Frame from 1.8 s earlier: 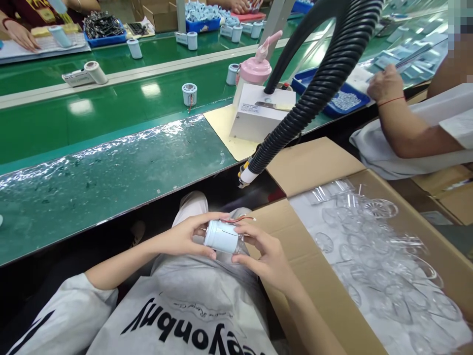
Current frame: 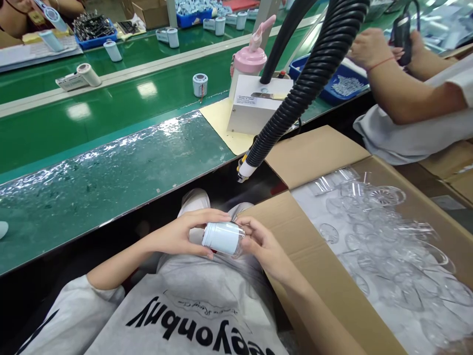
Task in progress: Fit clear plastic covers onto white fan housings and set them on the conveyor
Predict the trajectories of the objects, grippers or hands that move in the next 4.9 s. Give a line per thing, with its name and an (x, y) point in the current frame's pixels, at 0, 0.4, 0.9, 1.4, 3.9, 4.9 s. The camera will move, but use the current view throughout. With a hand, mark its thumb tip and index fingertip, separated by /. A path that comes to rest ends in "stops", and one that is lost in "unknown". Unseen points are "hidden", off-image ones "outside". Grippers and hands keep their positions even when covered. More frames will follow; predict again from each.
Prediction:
white cylindrical fan housing: (221, 238) (222, 242) (222, 240) (226, 242) (210, 74) (210, 74)
clear plastic cover: (234, 241) (235, 246) (232, 242) (229, 244) (210, 75) (210, 75)
white cylindrical fan housing: hidden hidden hidden hidden (194, 233) (212, 225)
clear plastic cover: hidden hidden hidden hidden (219, 214) (232, 225)
left hand: (215, 262)/(234, 221) (214, 266)/(235, 223) (216, 258)/(231, 223) (217, 266)/(234, 219) (209, 221)/(212, 223) (214, 242)/(222, 211)
right hand: (240, 238)/(233, 227) (242, 228)/(232, 237) (241, 218)/(218, 249) (234, 258)/(228, 224) (220, 223)/(205, 207) (227, 231)/(226, 226)

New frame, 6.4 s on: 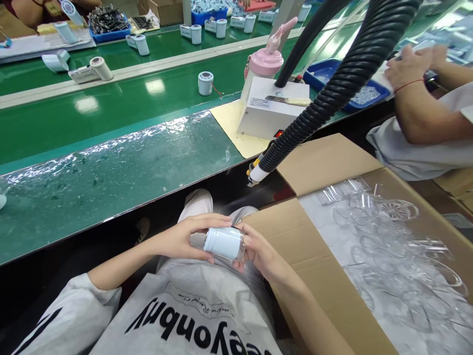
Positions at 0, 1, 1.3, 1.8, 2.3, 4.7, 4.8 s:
white cylindrical fan housing: (222, 243) (227, 224) (241, 199) (233, 202) (229, 233) (176, 93) (176, 93)
clear plastic cover: (236, 247) (232, 226) (244, 202) (235, 203) (231, 234) (177, 95) (177, 95)
white cylindrical fan housing: hidden hidden hidden hidden hidden (133, 200) (177, 229)
left hand: (214, 266)/(234, 225) (223, 241)/(234, 205) (243, 207)/(248, 185) (230, 217)/(241, 188) (223, 256)/(238, 213) (129, 179)/(147, 198) (183, 202)/(187, 220)
right hand: (240, 234)/(232, 238) (241, 234)/(237, 213) (251, 208)/(250, 196) (244, 209)/(244, 194) (235, 253)/(231, 227) (220, 246)/(207, 230) (220, 239)/(206, 224)

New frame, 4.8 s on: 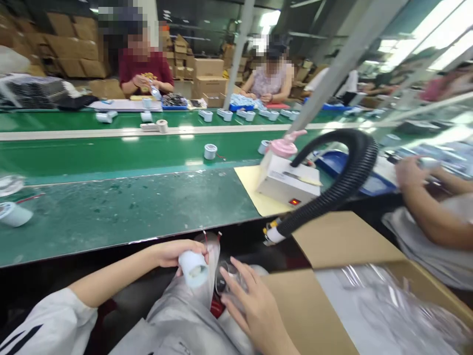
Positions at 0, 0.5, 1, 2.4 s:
white cylindrical fan housing: (193, 267) (235, 278) (240, 286) (240, 295)
clear plastic cover: (228, 280) (254, 297) (259, 298) (248, 306)
left hand: (206, 241)/(202, 260) (241, 295)/(243, 267) (236, 308)/(247, 277) (228, 324)/(252, 280)
right hand: (233, 292)/(223, 270) (243, 291)/(243, 296) (252, 285)/(253, 297) (257, 296)/(247, 288)

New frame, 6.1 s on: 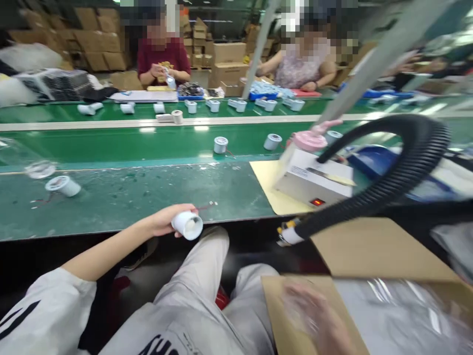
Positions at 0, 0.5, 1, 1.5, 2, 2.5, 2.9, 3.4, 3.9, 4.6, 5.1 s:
white cylindrical fan housing: (188, 225) (242, 269) (248, 280) (250, 287) (251, 294) (251, 296) (251, 295) (271, 253) (266, 244) (262, 288) (253, 296)
clear plastic cover: hidden (265, 291) (274, 295) (271, 306) (269, 306) (265, 305) (263, 308) (275, 265) (269, 255) (272, 300) (262, 306)
left hand: (195, 203)/(194, 218) (253, 292)/(255, 267) (245, 302)/(259, 269) (249, 307)/(259, 270) (242, 323)/(265, 281) (238, 320)/(267, 282) (241, 318)/(264, 276) (280, 258)/(279, 240) (276, 247)/(273, 233) (249, 312)/(274, 272) (242, 318)/(276, 287)

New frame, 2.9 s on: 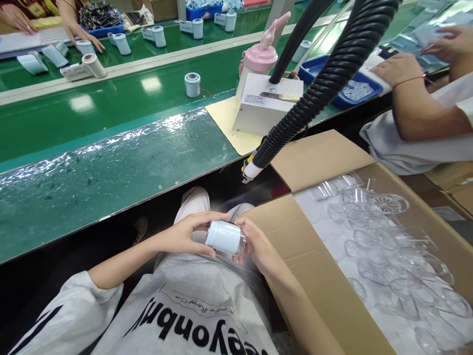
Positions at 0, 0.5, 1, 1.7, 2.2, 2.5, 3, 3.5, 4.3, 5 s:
white cylindrical fan housing: (224, 237) (239, 194) (233, 189) (231, 228) (225, 238) (226, 236) (225, 233) (225, 238) (239, 191) (233, 194)
clear plastic cover: (236, 242) (245, 203) (239, 196) (242, 233) (236, 240) (236, 238) (236, 237) (228, 239) (241, 194) (235, 195)
left hand: (217, 259)/(232, 217) (245, 196)/(244, 180) (239, 188)/(238, 176) (222, 253)/(238, 210) (218, 259)/(241, 223) (218, 256)/(238, 221) (222, 251)/(230, 216) (214, 258)/(232, 216) (239, 197)/(243, 181) (227, 203)/(235, 182)
right hand: (242, 223)/(233, 229) (247, 185)/(241, 192) (241, 182)/(231, 187) (247, 209)/(234, 224) (235, 212)/(224, 245) (236, 212)/(223, 249) (231, 257)/(240, 221) (230, 261)/(230, 231) (242, 206)/(246, 192) (237, 209)/(237, 191)

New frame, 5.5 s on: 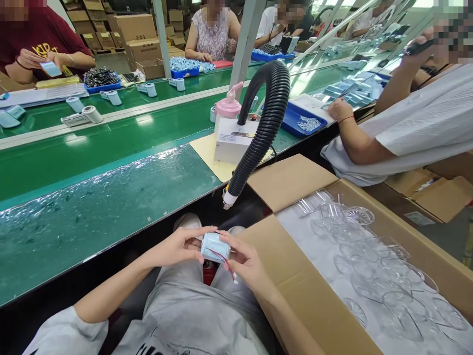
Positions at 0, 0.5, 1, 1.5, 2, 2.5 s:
white cylindrical fan housing: (215, 248) (214, 262) (211, 270) (210, 272) (212, 272) (209, 276)
clear plastic cover: (217, 248) (216, 262) (213, 269) (212, 272) (213, 272) (211, 276)
left hand: (208, 262)/(219, 229) (204, 283)/(216, 238) (205, 296)/(214, 248) (205, 301)/(213, 248) (205, 300)/(213, 254) (205, 310)/(215, 251)
right hand: (220, 262)/(217, 238) (222, 289)/(222, 243) (218, 298)/(220, 257) (214, 299)/(219, 255) (218, 293)/(218, 257) (213, 299)/(219, 265)

